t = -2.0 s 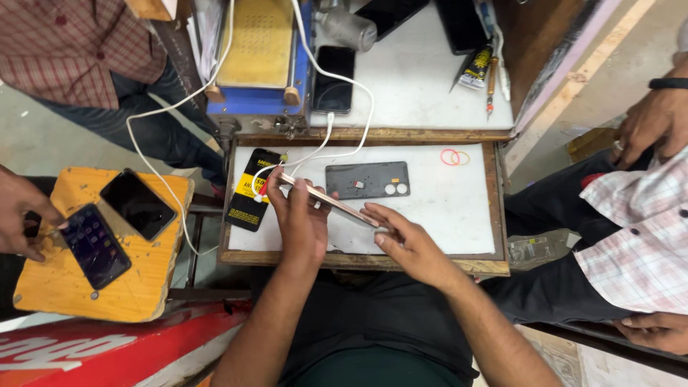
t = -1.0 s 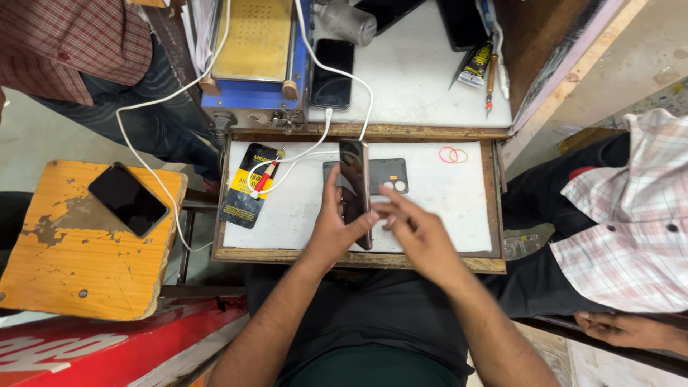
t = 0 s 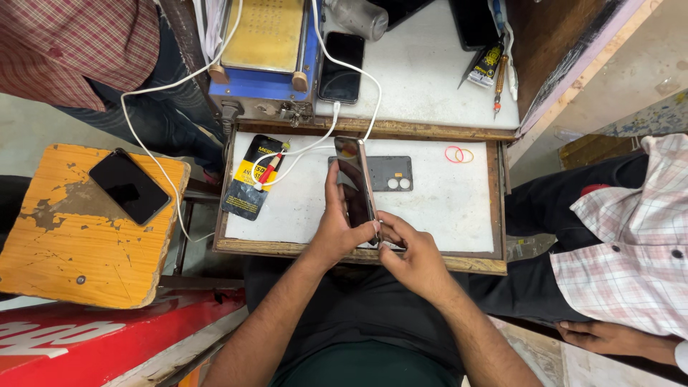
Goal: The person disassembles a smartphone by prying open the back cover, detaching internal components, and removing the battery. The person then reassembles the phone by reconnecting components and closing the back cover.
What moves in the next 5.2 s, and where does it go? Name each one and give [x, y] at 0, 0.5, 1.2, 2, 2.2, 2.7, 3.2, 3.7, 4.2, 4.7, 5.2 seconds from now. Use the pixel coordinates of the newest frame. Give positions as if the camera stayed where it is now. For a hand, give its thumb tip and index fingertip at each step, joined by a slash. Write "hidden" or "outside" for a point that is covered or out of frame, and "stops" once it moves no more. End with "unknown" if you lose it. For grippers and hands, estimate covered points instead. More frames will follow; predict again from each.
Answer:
smartphone with exposed back: [357, 190] [370, 186] [376, 191] [372, 190] [368, 188] [368, 195] [389, 206] [371, 187] [373, 189] [355, 198] [367, 209]
left hand: [374, 225]/[335, 163] [380, 226]/[341, 164] [374, 225]/[349, 172] [350, 213]/[354, 170] [341, 209]/[355, 169] [331, 209]/[365, 177] [359, 221]/[386, 188] [356, 222]/[351, 160] [369, 235]/[352, 161] [321, 202]/[383, 189] [328, 206]/[394, 202]
right hand: [382, 246]/[378, 206] [394, 205]/[394, 163] [409, 193]/[400, 170] [413, 202]/[397, 185] [411, 206]/[394, 188] [413, 216]/[396, 204] [416, 200]/[384, 171] [413, 195]/[392, 169] [411, 193]/[396, 165] [422, 186]/[415, 171] [424, 186]/[388, 166]

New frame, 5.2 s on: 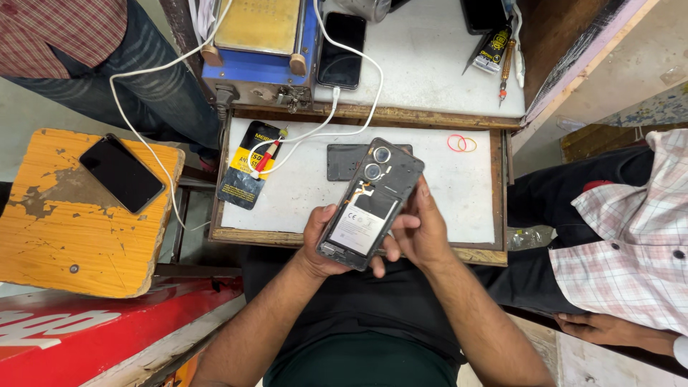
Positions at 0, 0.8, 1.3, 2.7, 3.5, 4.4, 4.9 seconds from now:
smartphone with exposed back: [370, 204] [405, 177] [402, 179] [409, 171] stops
left hand: [330, 201]/[398, 198] [387, 226]/[386, 189] [365, 229]/[380, 192] [370, 224]/[380, 191] [371, 229]/[379, 195] [368, 227]/[380, 194] [370, 220]/[374, 197]
right hand: [428, 182]/[391, 160] [407, 178]/[431, 142] [383, 202]/[431, 143] [382, 192]/[437, 141] [381, 195]/[435, 140] [382, 191]/[434, 137] [384, 189]/[436, 139]

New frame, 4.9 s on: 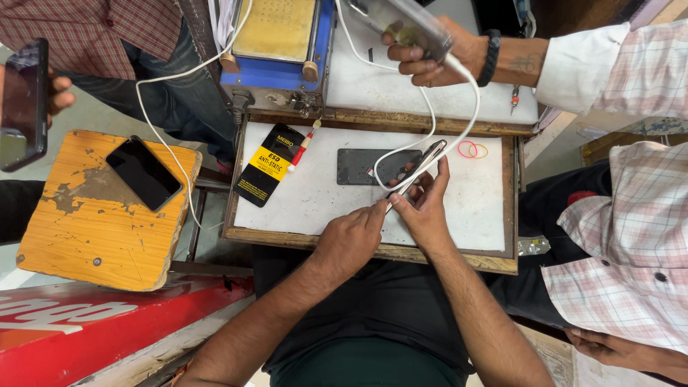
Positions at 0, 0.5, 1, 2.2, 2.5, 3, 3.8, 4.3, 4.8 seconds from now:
smartphone with exposed back: [415, 175] [417, 176] [417, 177] [414, 193] [409, 208] [415, 214] [396, 195] [395, 187] [393, 172]
left hand: [375, 222]/[379, 199] [376, 222]/[379, 200] [377, 224]/[379, 199] [367, 238]/[370, 212] [383, 242]/[390, 219] [392, 236]/[391, 225] [377, 182]/[376, 179] [381, 177]/[380, 173] [315, 116]/[306, 102]
right hand: [388, 192]/[440, 145] [389, 191]/[441, 148] [392, 191]/[444, 150] [437, 184]/[425, 172] [435, 193]/[399, 194] [448, 207]/[404, 207] [430, 208]/[417, 192] [428, 199]/[409, 188] [438, 174]/[408, 152]

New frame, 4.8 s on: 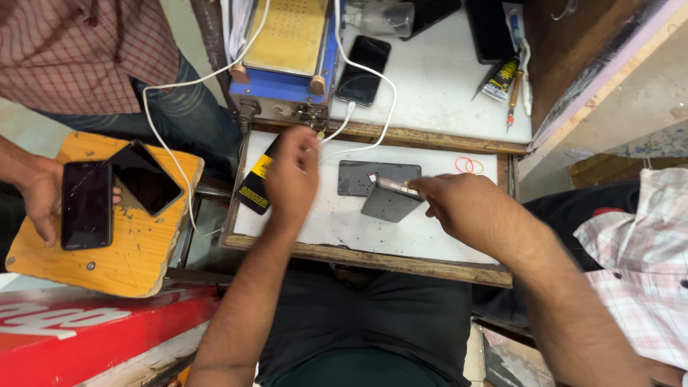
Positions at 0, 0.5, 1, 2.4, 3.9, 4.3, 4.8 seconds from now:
smartphone with exposed back: [392, 200] [392, 196] [389, 201] [401, 198] [403, 216] [410, 210] [420, 202]
left hand: [319, 142]/[310, 129] [311, 114]/[299, 110] [383, 190]/[389, 182] [404, 205]/[410, 194] [411, 211]/[411, 192] [417, 209]/[420, 197] [413, 209]/[416, 199]
right hand: [436, 204]/[407, 181] [421, 192]/[411, 183] [420, 196]/[395, 188] [416, 193]/[396, 189] [419, 192]/[400, 186] [430, 200]/[416, 188] [427, 199]/[419, 196]

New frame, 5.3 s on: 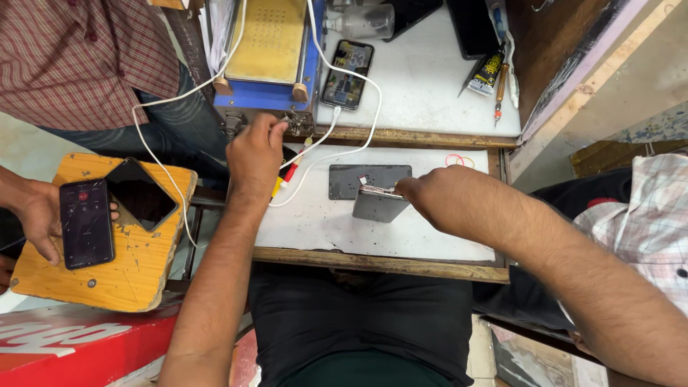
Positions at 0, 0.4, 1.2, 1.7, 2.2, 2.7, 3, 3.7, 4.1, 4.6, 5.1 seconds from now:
smartphone with exposed back: [381, 202] [382, 204] [380, 203] [357, 204] [352, 203] [387, 233] [412, 204] [401, 207] stops
left hand: [288, 114]/[276, 115] [389, 214]/[373, 174] [386, 192]/[377, 189] [350, 189]/[348, 189] [321, 183]/[324, 183] [367, 267]/[362, 248] [378, 248]/[385, 230] [375, 255]/[388, 230] [377, 258]/[385, 228] [371, 259]/[380, 227] [369, 264]/[379, 231]
right hand: [421, 198]/[406, 190] [429, 201]/[402, 189] [410, 203]/[394, 187] [379, 205]/[367, 182] [378, 215]/[370, 196] [417, 225]/[399, 197] [435, 195]/[432, 165] [403, 212]/[430, 167] [395, 218]/[431, 170] [388, 225]/[428, 174] [382, 223]/[422, 179]

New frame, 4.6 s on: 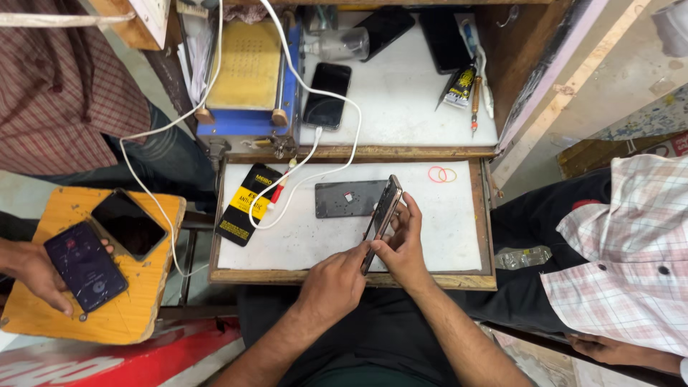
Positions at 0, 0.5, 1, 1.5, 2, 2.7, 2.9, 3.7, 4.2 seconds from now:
smartphone with exposed back: [381, 221] [381, 223] [375, 220] [379, 209] [375, 210] [392, 222] [396, 218] [355, 229] [353, 231]
left hand: [357, 272]/[364, 240] [354, 278]/[363, 244] [356, 273]/[360, 238] [369, 241]/[368, 216] [368, 235]/[369, 203] [380, 238]/[372, 206] [346, 243]/[348, 235] [345, 241]/[348, 209] [362, 254]/[347, 208]
right hand: [369, 238]/[407, 185] [364, 236]/[401, 191] [358, 251]/[396, 188] [355, 247]/[394, 189] [350, 257]/[388, 196] [391, 240]/[406, 188] [419, 208]/[395, 190] [357, 281]/[357, 244] [374, 283]/[368, 249]

